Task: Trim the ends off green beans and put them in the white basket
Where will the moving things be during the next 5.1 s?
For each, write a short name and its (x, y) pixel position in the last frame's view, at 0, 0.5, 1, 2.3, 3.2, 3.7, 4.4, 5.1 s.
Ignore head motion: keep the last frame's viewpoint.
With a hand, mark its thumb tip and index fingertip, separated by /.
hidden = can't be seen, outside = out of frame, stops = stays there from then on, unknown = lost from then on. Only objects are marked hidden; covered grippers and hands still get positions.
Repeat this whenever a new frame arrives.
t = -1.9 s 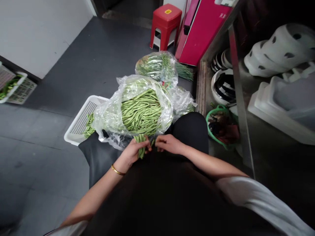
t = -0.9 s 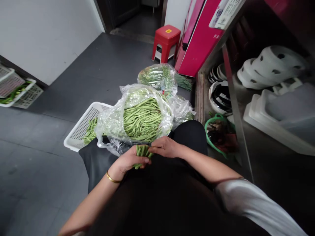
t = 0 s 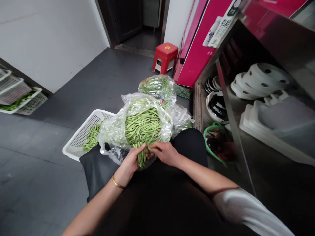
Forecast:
bunch of green bean pieces: (141, 155) (140, 155) (134, 154) (142, 157) (135, 155) (140, 153) stops
left hand: (146, 145)/(148, 148) (150, 153)/(146, 153) (138, 147)/(137, 147) (149, 152)/(146, 149) (139, 149)/(138, 146) (147, 147)/(146, 146) (145, 150)/(142, 147) (147, 151)/(140, 146)
right hand: (152, 148)/(151, 150) (157, 142)/(158, 147) (161, 134)/(162, 138) (142, 157)/(151, 160) (151, 140)/(151, 136) (155, 133)/(154, 135) (152, 164)/(154, 166) (149, 153)/(153, 154)

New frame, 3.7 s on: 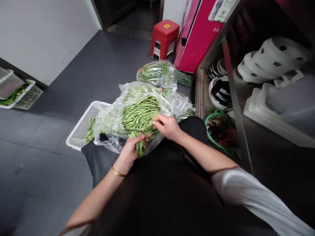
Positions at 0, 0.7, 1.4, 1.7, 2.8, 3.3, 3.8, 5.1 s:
long green bean: hidden hidden hidden hidden hidden (144, 126) (158, 122) hidden
left hand: (146, 137)/(145, 135) (144, 140)/(141, 137) (146, 140)/(139, 135) (150, 145)/(145, 140) (64, 103)/(80, 116) (151, 133)/(150, 135) (154, 144)/(156, 142) (153, 142)/(149, 145)
right hand: (153, 122)/(152, 124) (151, 152)/(153, 155) (149, 143)/(153, 143) (148, 145)/(151, 143) (148, 113)/(149, 114) (154, 145)/(156, 148) (158, 119)/(155, 119) (146, 156)/(153, 157)

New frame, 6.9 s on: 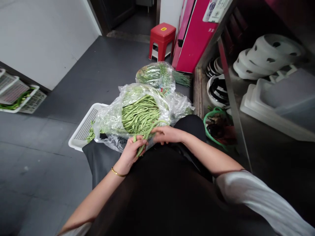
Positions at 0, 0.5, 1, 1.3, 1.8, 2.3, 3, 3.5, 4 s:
bunch of green bean pieces: (139, 146) (130, 139) (137, 139) (137, 147) (129, 144) (138, 142) (136, 149) (133, 145) (133, 144)
long green bean: hidden hidden hidden hidden hidden hidden (146, 140) (145, 137) (149, 134)
left hand: (147, 141)/(144, 144) (136, 130)/(135, 134) (147, 141)/(141, 144) (148, 146)/(143, 149) (134, 141)/(136, 138) (145, 133)/(143, 137) (148, 143)/(147, 148) (139, 134)/(138, 139) (143, 139)/(140, 135)
right hand: (151, 142)/(149, 137) (142, 140)/(146, 145) (151, 137)/(154, 138) (150, 147)/(155, 148) (144, 125)/(143, 125) (151, 138)/(144, 135) (150, 138)/(148, 136) (145, 134)/(145, 138) (146, 145)/(151, 148)

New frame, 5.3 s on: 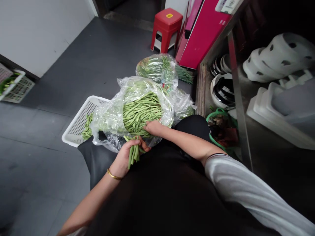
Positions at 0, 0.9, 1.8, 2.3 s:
bunch of green bean pieces: (133, 152) (142, 145) (142, 150) (141, 149)
left hand: (139, 141)/(139, 144) (154, 146)/(151, 145) (152, 144)/(149, 141) (147, 140)/(143, 139)
right hand: (148, 127)/(148, 128) (156, 146)/(154, 140) (151, 138)/(159, 143) (149, 146)/(152, 149)

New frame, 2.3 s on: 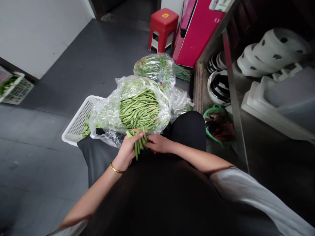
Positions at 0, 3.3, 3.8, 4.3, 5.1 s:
right hand: (146, 141)/(149, 145) (156, 129)/(160, 132) (157, 127)/(161, 131) (157, 118)/(159, 122) (149, 106)/(149, 109)

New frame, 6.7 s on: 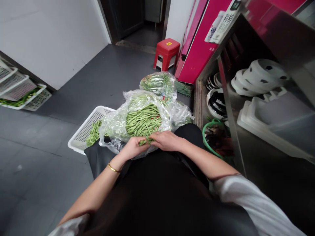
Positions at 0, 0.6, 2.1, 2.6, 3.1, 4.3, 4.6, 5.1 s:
bunch of green bean pieces: (144, 142) (130, 141) (144, 149) (141, 144) (145, 146) (135, 146) (128, 143) (136, 152)
left hand: (151, 148)/(146, 150) (133, 133)/(135, 134) (154, 148)/(149, 149) (149, 143)/(145, 142) (152, 140)/(152, 141) (142, 139)/(142, 141) (132, 136)/(132, 136) (145, 145)/(147, 149)
right hand: (152, 144)/(152, 141) (155, 144)/(161, 143) (153, 150)/(156, 151) (150, 121)/(149, 118) (153, 122)/(152, 120) (151, 134)/(144, 133) (157, 125)/(155, 123) (153, 127)/(151, 125)

